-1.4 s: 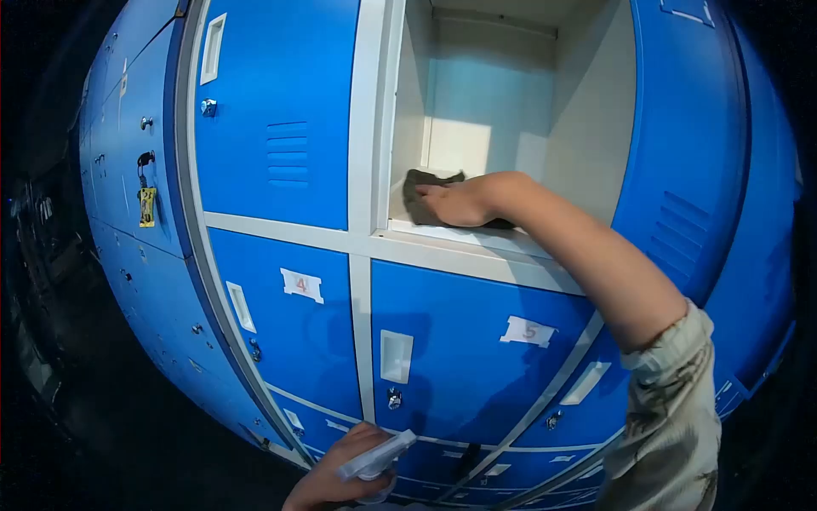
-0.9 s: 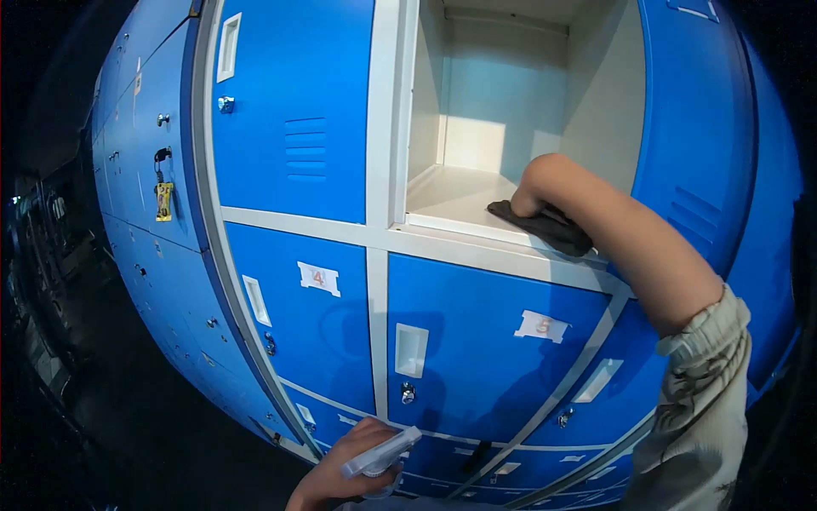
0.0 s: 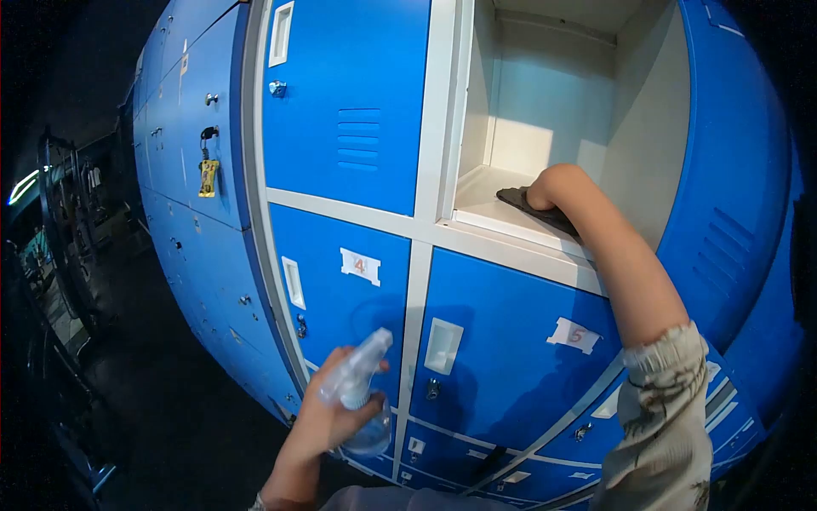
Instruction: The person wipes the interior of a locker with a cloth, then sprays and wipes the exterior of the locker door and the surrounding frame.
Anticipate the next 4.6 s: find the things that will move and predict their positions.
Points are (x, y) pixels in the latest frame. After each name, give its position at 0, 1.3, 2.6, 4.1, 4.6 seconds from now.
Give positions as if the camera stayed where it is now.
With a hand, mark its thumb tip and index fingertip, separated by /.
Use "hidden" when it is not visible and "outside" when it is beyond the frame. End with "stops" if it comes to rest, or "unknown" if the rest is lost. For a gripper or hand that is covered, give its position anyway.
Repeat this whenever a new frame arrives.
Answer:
dark brown cleaning cloth: (536, 208) (557, 220) outside outside outside
clear plastic spray bottle: (363, 396) (553, 33) (296, 396) (324, 395) (311, 400)
left hand: (382, 401)/(379, 349) outside (302, 433)/(300, 390) (328, 425)/(331, 386) (315, 430)/(315, 393)
right hand: (534, 204)/(542, 205) (550, 238)/(566, 214) outside outside outside

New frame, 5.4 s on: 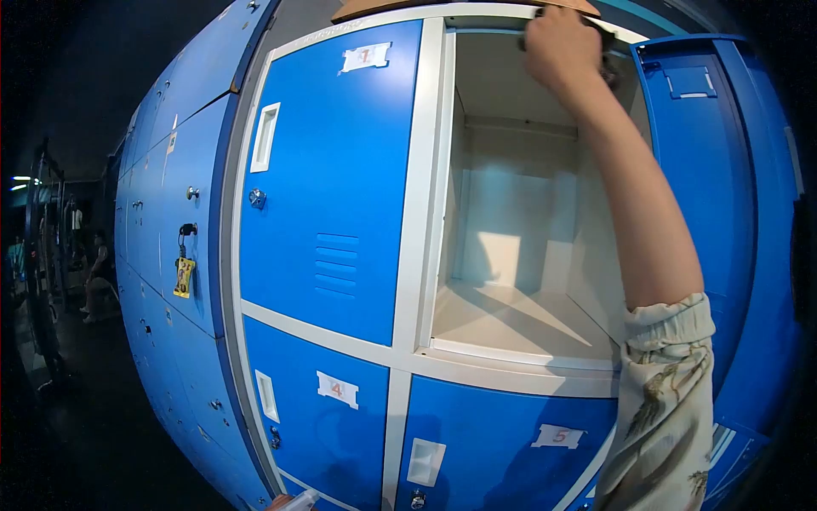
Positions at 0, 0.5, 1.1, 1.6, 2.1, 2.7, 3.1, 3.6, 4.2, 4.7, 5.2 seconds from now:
dark brown cleaning cloth: (590, 54) (540, 38) (606, 55) (462, 46) (497, 177) (483, 110) (477, 48) (477, 325) (467, 45) (495, 188) (478, 229)
clear plastic spray bottle: (301, 502) (315, 503) (308, 506) outside outside outside outside outside outside outside outside
left hand: outside/(308, 495) outside/(319, 496) outside/(317, 499) outside/(306, 506) outside outside outside outside outside/(343, 509) outside outside/(345, 510)
right hand: (537, 41)/(543, 35) (513, 42)/(520, 30) (560, 42)/(562, 33) (472, 52)/(467, 38) (464, 213)/(469, 196) (466, 142)/(463, 125) (467, 78)/(466, 61) (450, 347)/(462, 334) (469, 61)/(464, 47) (459, 209)/(464, 206) (451, 262)/(458, 242)

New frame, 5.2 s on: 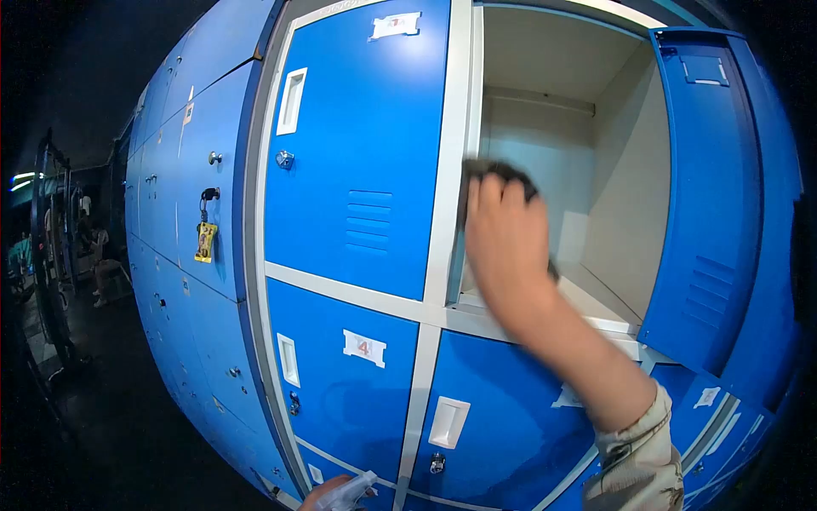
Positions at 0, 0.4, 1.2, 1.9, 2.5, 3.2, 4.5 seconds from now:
dark brown cleaning cloth: (508, 189) (488, 16) (502, 276) (488, 33) (480, 295) (557, 314) (593, 323)
clear plastic spray bottle: (345, 493) (342, 492) (346, 500) (333, 502) outside outside outside
left hand: outside/(367, 475) outside/(362, 477) outside/(365, 483) outside/(353, 485) outside/(373, 501) outside/(412, 506) outside/(417, 508)
right hand: (482, 219)/(488, 201) (494, 26)/(492, 18) (476, 309)/(483, 293) (493, 45)/(493, 35) (512, 323)/(483, 298) (518, 348)/(545, 320) (574, 345)/(597, 316)

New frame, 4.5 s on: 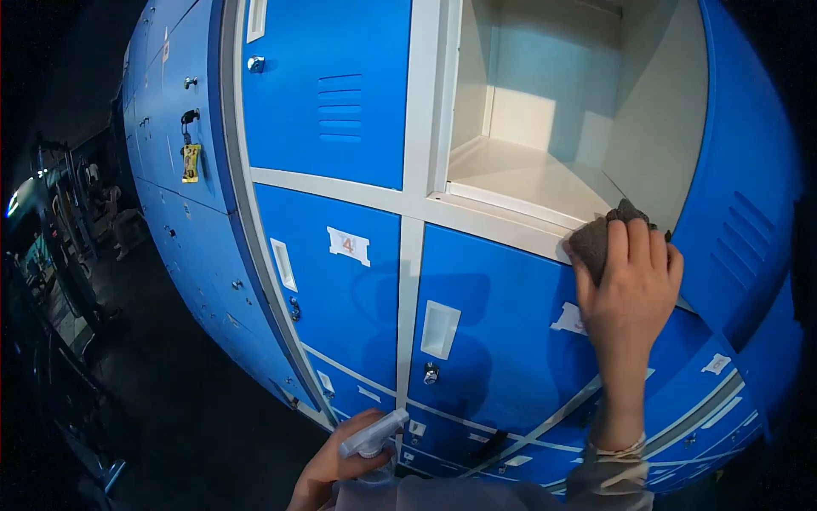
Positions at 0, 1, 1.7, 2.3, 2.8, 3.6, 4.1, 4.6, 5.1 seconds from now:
dark brown cleaning cloth: (605, 238) (602, 235) (592, 229) (490, 205) (617, 239) (549, 219) (610, 366) (635, 394) (772, 333)
clear plastic spray bottle: (373, 450) (379, 451) (385, 450) (390, 446) (377, 451) (401, 448) (408, 401) (670, 265) (578, 342)
left hand: (392, 453)/(400, 426) (399, 458)/(400, 427) (404, 456)/(409, 426) (407, 452)/(416, 422) (398, 460)/(398, 425) (420, 453)/(427, 423) (435, 413)/(441, 369) (721, 305)/(703, 203) (612, 366)/(622, 295)
right hand: (581, 260)/(611, 231) (562, 247)/(599, 230) (557, 253)/(590, 230) (415, 224)/(442, 196) (583, 261)/(617, 242) (501, 242)/(531, 210) (566, 403)/(601, 362) (601, 422)/(625, 396) (709, 335)/(750, 292)

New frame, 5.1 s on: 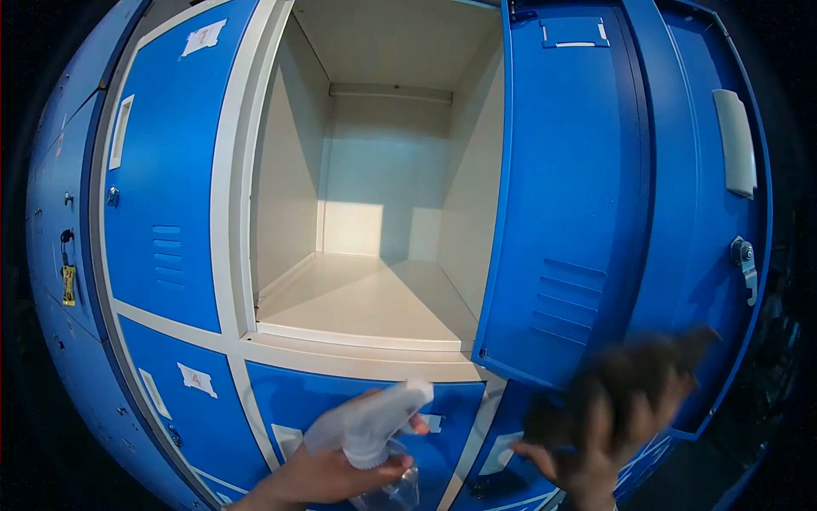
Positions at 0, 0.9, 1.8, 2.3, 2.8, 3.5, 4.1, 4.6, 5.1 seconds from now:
dark brown cleaning cloth: (619, 383) (559, 324) (572, 39) (550, 293) (557, 57) (573, 195) (591, 172) (575, 101) (586, 133)
clear plastic spray bottle: (377, 454) outside outside outside outside outside outside stops
left hand: (421, 466)/(417, 404) outside outside outside outside outside outside/(386, 509) stops
right hand: (527, 416)/(573, 358) (519, 396)/(524, 337) (597, 81)/(571, 38) (540, 377)/(509, 332) (561, 67)/(532, 37) (579, 255)/(547, 204) (585, 216)/(581, 149) (573, 152)/(576, 92) (573, 204)/(579, 129)

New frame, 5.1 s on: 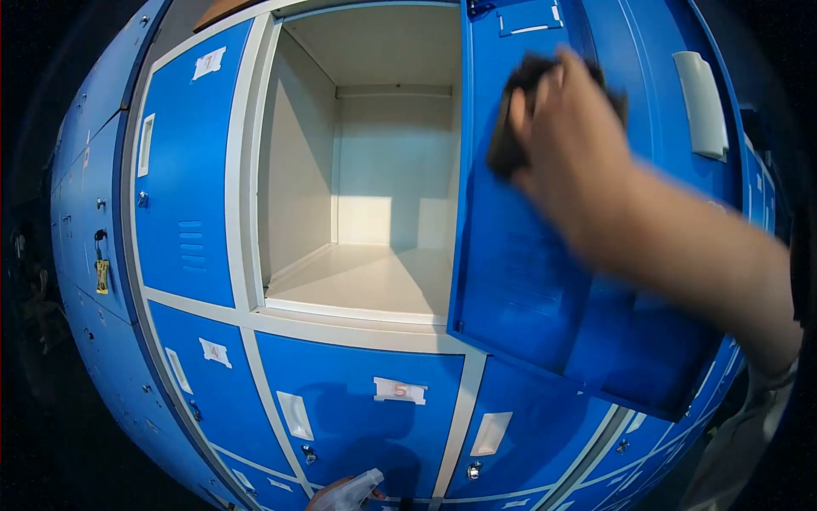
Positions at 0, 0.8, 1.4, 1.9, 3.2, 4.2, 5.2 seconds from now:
dark brown cleaning cloth: (539, 109) (546, 37) (497, 250) (521, 106) (512, 91) (548, 312) (555, 317)
clear plastic spray bottle: (350, 493) (356, 497) (362, 506) outside outside outside outside
left hand: outside/(371, 475) outside/(377, 479) outside/(385, 488) outside/(373, 491) outside/(384, 500) outside/(377, 502) outside/(402, 504)
right hand: (532, 179)/(534, 107) (528, 29)/(533, 11) (505, 304)/(481, 266) (514, 145)/(497, 109) (505, 137)/(489, 95) (507, 366)/(476, 332) (511, 390)/(451, 338)

